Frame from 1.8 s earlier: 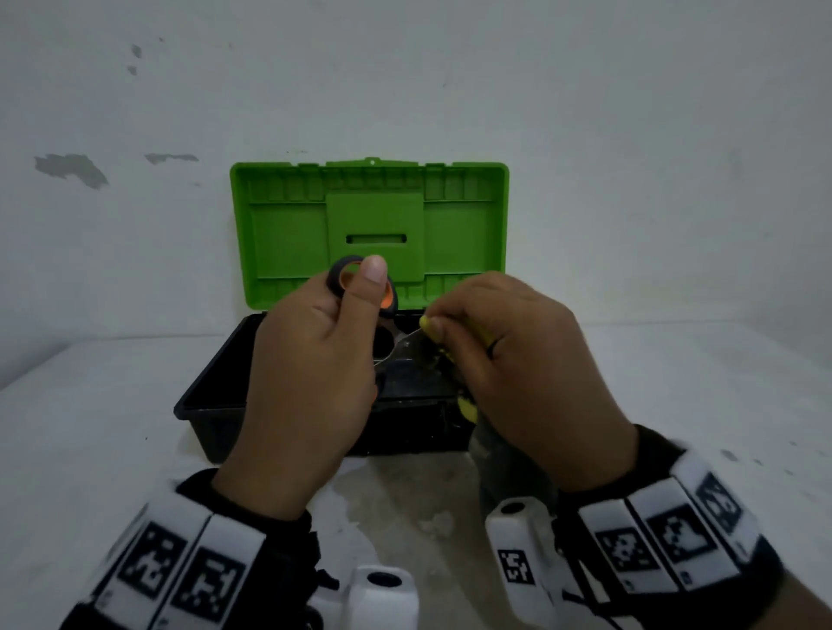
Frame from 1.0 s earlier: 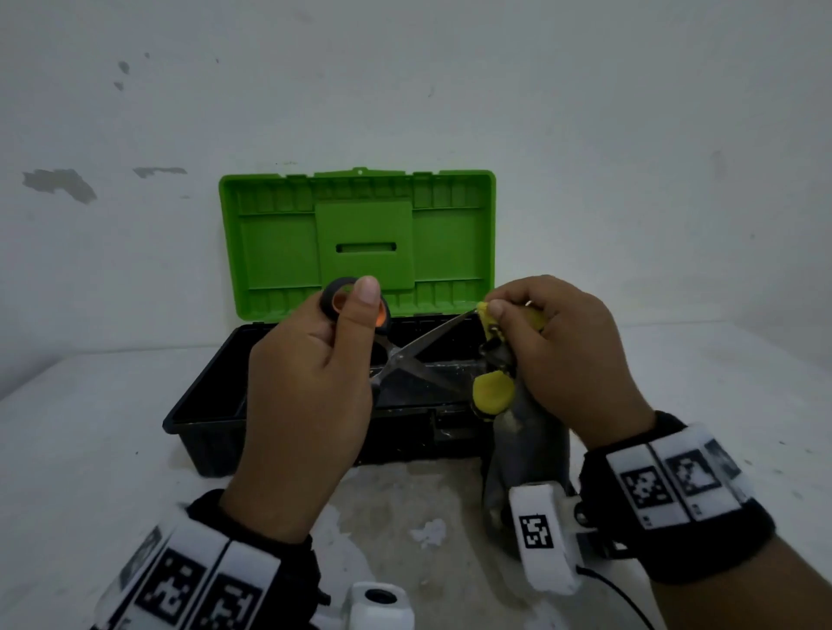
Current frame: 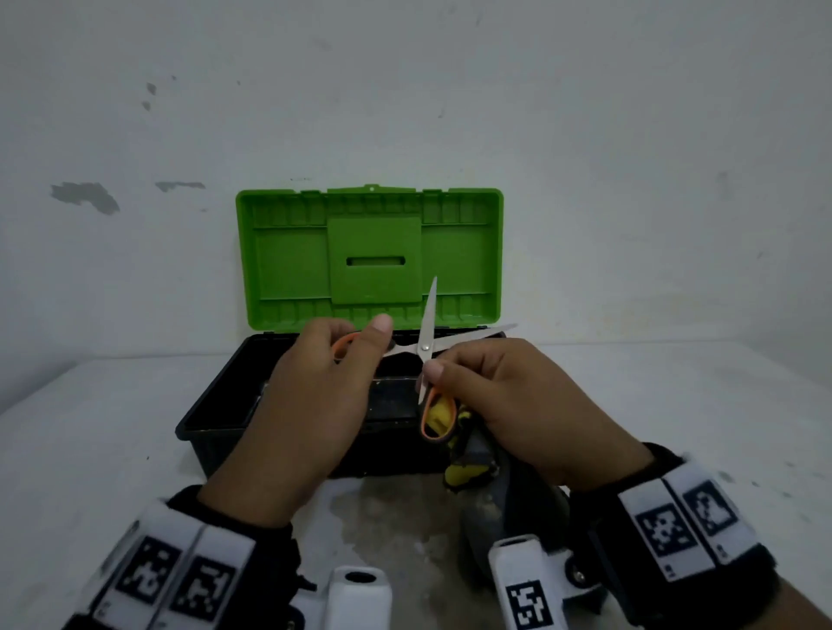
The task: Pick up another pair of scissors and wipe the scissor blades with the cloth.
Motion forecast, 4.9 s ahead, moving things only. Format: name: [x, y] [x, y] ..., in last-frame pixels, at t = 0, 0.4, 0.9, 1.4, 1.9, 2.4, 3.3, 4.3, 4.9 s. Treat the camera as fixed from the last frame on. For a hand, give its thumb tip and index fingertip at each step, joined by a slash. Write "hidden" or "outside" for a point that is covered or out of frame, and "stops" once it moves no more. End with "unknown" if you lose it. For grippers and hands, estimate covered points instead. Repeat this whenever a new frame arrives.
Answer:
orange and black handled scissors: [425, 348] [406, 340] [373, 350] [381, 352] [383, 353] [380, 353] [341, 334] [375, 356] [362, 347]
yellow and grey cloth: [494, 487] [475, 493] [462, 511] [456, 452] [446, 482] [460, 472] [509, 444] [472, 501] [476, 483]
left hand: [387, 307]/[377, 332] [357, 303]/[387, 328] [298, 313]/[350, 338] [317, 309]/[373, 347] [320, 310]/[372, 355] [315, 314]/[363, 355] [271, 304]/[324, 348] [313, 322]/[359, 353] [298, 314]/[343, 353]
right hand: [428, 362]/[425, 399] [401, 370]/[401, 395] [370, 410]/[365, 397] [412, 341]/[419, 333] [407, 361]/[405, 359] [430, 349]/[426, 348] [486, 319]/[480, 310] [430, 361]/[429, 366] [446, 347]/[448, 358]

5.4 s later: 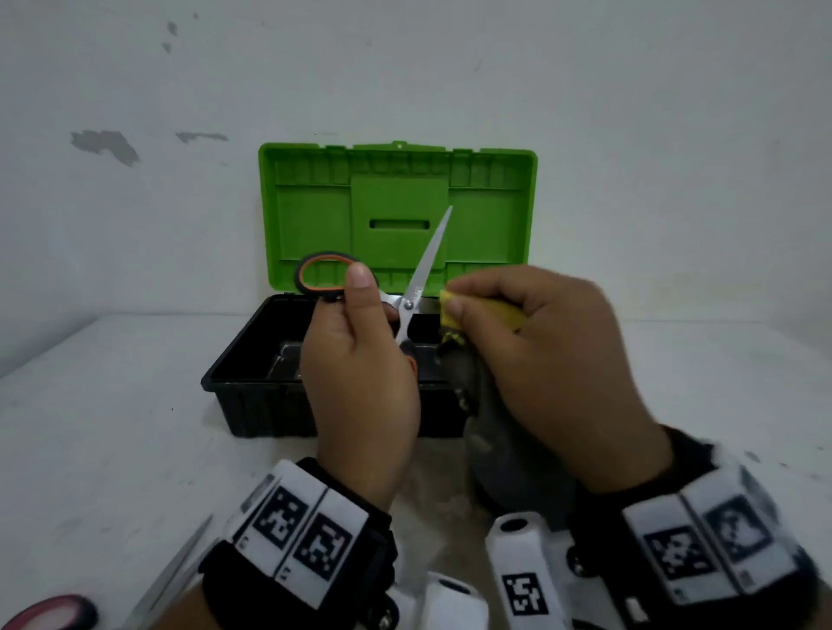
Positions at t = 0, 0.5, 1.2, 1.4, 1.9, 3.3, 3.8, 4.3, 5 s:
orange and black handled scissors: [408, 304] [420, 315] [403, 288] [439, 296] [447, 319] [444, 313] [450, 323] [443, 319] [450, 353]
yellow and grey cloth: [494, 422] [491, 439] [568, 403] [580, 388] [526, 428] [589, 408] [539, 427] [528, 439] [553, 476]
left hand: [348, 258]/[399, 314] [367, 272]/[408, 323] [357, 224]/[382, 294] [414, 207]/[423, 280] [437, 235]/[437, 308] [422, 232]/[429, 301] [431, 246]/[435, 316] [420, 242]/[428, 310] [420, 274]/[426, 350]
right hand: [453, 296]/[448, 288] [457, 302]/[451, 303] [545, 278]/[537, 279] [544, 270]/[544, 251] [491, 303]/[485, 300] [574, 273]/[569, 271] [496, 307]/[497, 302] [494, 305]/[489, 291] [515, 324]/[506, 317]

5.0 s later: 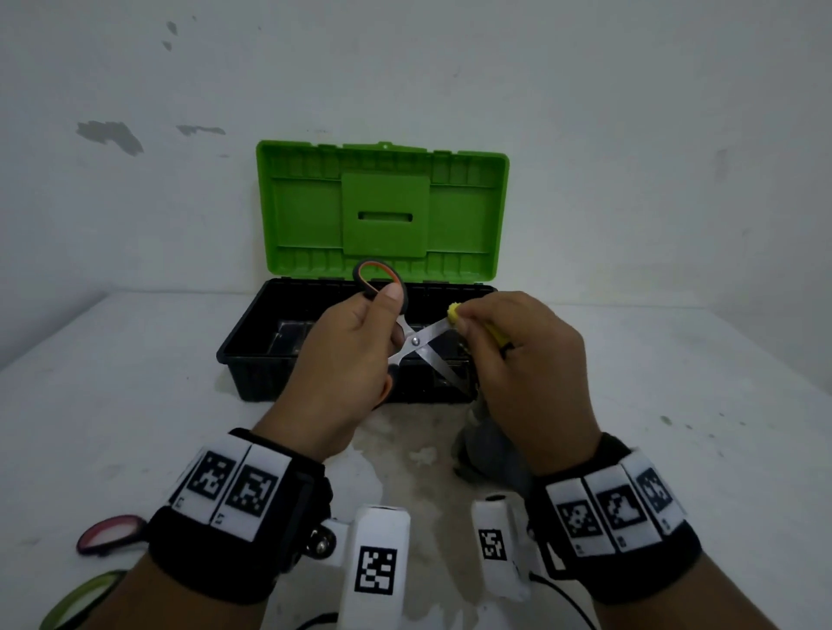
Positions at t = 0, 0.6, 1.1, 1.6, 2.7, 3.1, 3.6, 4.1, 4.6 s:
orange and black handled scissors: [415, 340] [386, 359] [378, 359] [374, 361] [380, 361] [387, 364] [395, 362] [397, 369] [354, 394]
yellow and grey cloth: [486, 429] [495, 440] [465, 453] [503, 426] [495, 427] [439, 432] [424, 440] [435, 447] [501, 437]
left hand: [393, 281]/[397, 338] [364, 298]/[367, 355] [356, 294]/[360, 357] [352, 297]/[358, 356] [351, 304]/[361, 353] [352, 307]/[366, 363] [362, 304]/[374, 370] [358, 311]/[373, 368] [337, 317]/[336, 368]
right hand: [466, 319]/[459, 313] [490, 329]/[486, 321] [446, 330]/[440, 326] [492, 314]/[486, 309] [496, 330]/[507, 328] [447, 358]/[432, 353] [403, 376]/[406, 399] [425, 371]/[418, 405] [519, 339]/[499, 380]

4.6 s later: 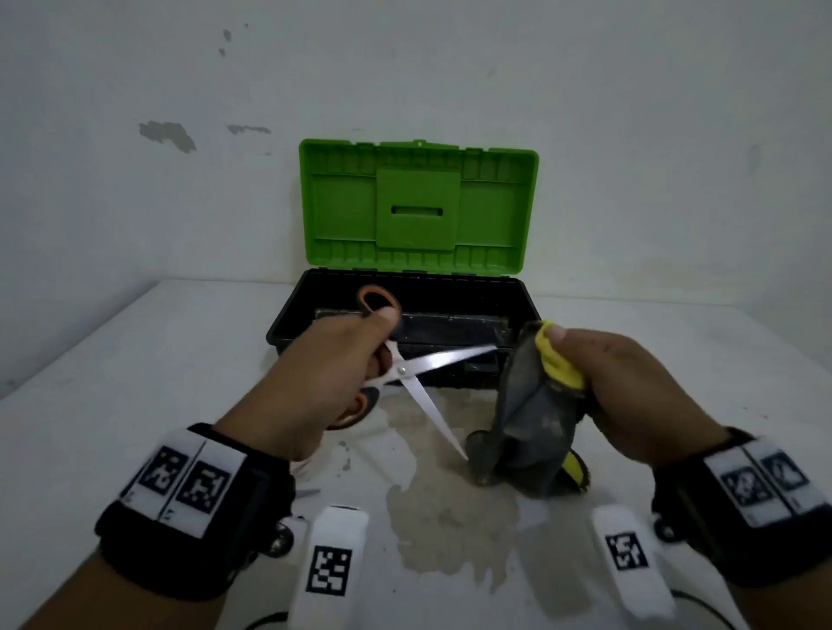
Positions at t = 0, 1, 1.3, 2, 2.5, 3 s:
orange and black handled scissors: [402, 370] [439, 398] [454, 392] [418, 312] [456, 318] [411, 339]
yellow and grey cloth: [533, 413] [505, 443] [523, 439] [549, 463] [585, 465] [585, 465]
left hand: [386, 302]/[386, 347] [434, 329]/[436, 372] [447, 320]/[442, 373] [377, 290]/[393, 314] [422, 324]/[452, 335] [392, 372]/[391, 369]
right hand: [550, 326]/[530, 364] [457, 402]/[483, 422] [499, 393]/[515, 416] [551, 428]/[542, 411] [459, 382]/[452, 401] [434, 387]/[426, 408]

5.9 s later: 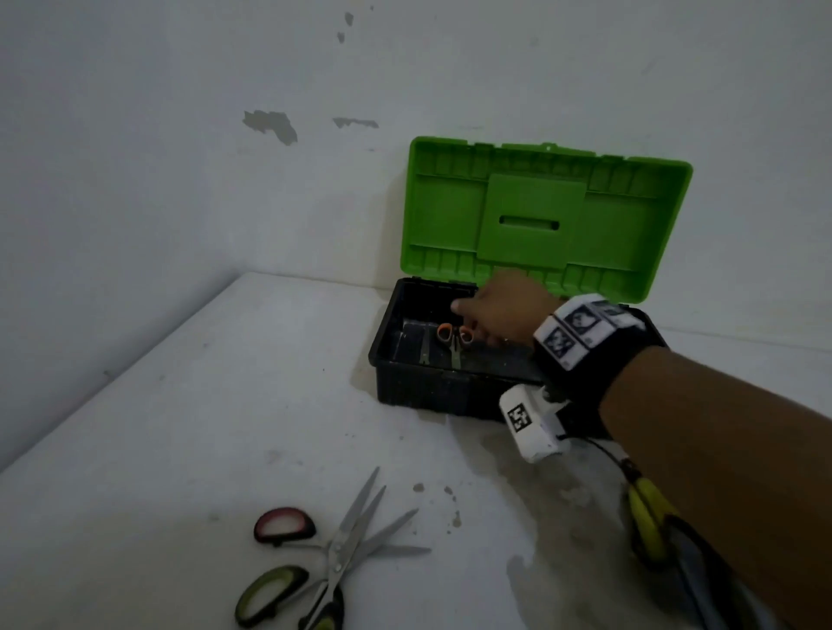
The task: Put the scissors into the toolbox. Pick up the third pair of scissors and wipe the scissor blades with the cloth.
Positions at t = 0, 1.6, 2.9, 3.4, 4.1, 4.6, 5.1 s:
yellow and grey cloth: [657, 526] [657, 526] [628, 515] [635, 500] [550, 445] [520, 444] [523, 447]
green and black handled scissors: [338, 569] hidden [575, 432] [590, 441] [594, 425] [591, 431] [598, 436]

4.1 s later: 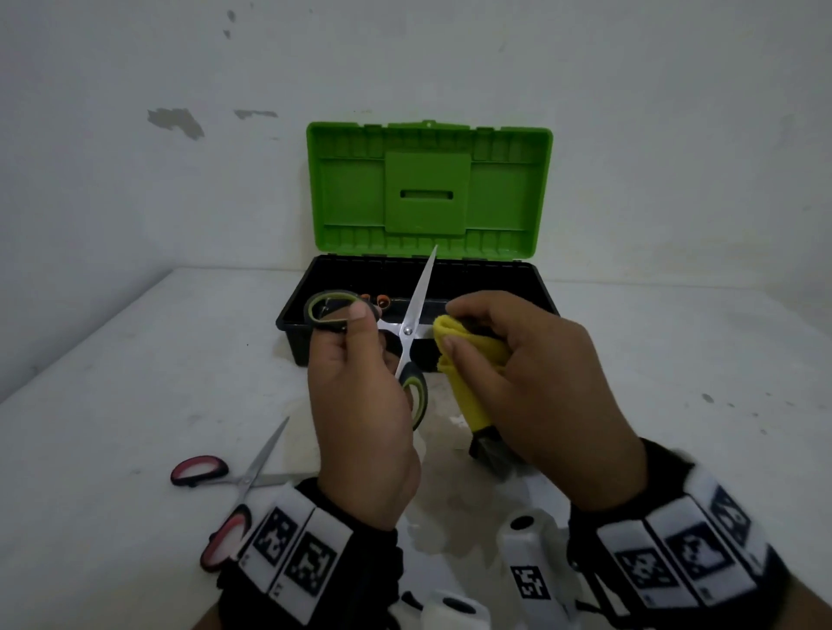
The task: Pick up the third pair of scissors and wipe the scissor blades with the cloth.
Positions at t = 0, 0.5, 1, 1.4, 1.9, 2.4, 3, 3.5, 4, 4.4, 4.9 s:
yellow and grey cloth: [476, 396] [448, 402] [452, 404] [441, 428] [443, 413] [480, 419] [453, 417] [483, 420] [463, 446] [585, 461] [475, 448]
green and black handled scissors: [407, 330] [400, 332] [400, 334] [397, 334] [401, 339] [409, 342] [413, 346] [409, 347] [420, 352] [418, 355] [412, 350]
left hand: [360, 302]/[386, 294] [350, 298]/[385, 297] [347, 301]/[395, 317] [345, 303]/[389, 322] [346, 309]/[388, 335] [352, 310]/[392, 322] [363, 309]/[412, 328] [354, 310]/[406, 336] [368, 321]/[405, 347] [369, 319]/[406, 347] [361, 318]/[401, 342]
right hand: [446, 338]/[446, 302] [425, 327]/[420, 329] [436, 330]/[429, 331] [427, 345]/[421, 340] [442, 342]/[438, 337] [482, 347]/[478, 339] [444, 344]/[436, 337] [477, 347]/[469, 340] [439, 363]/[434, 356] [433, 370]/[437, 371] [458, 362]/[462, 367]

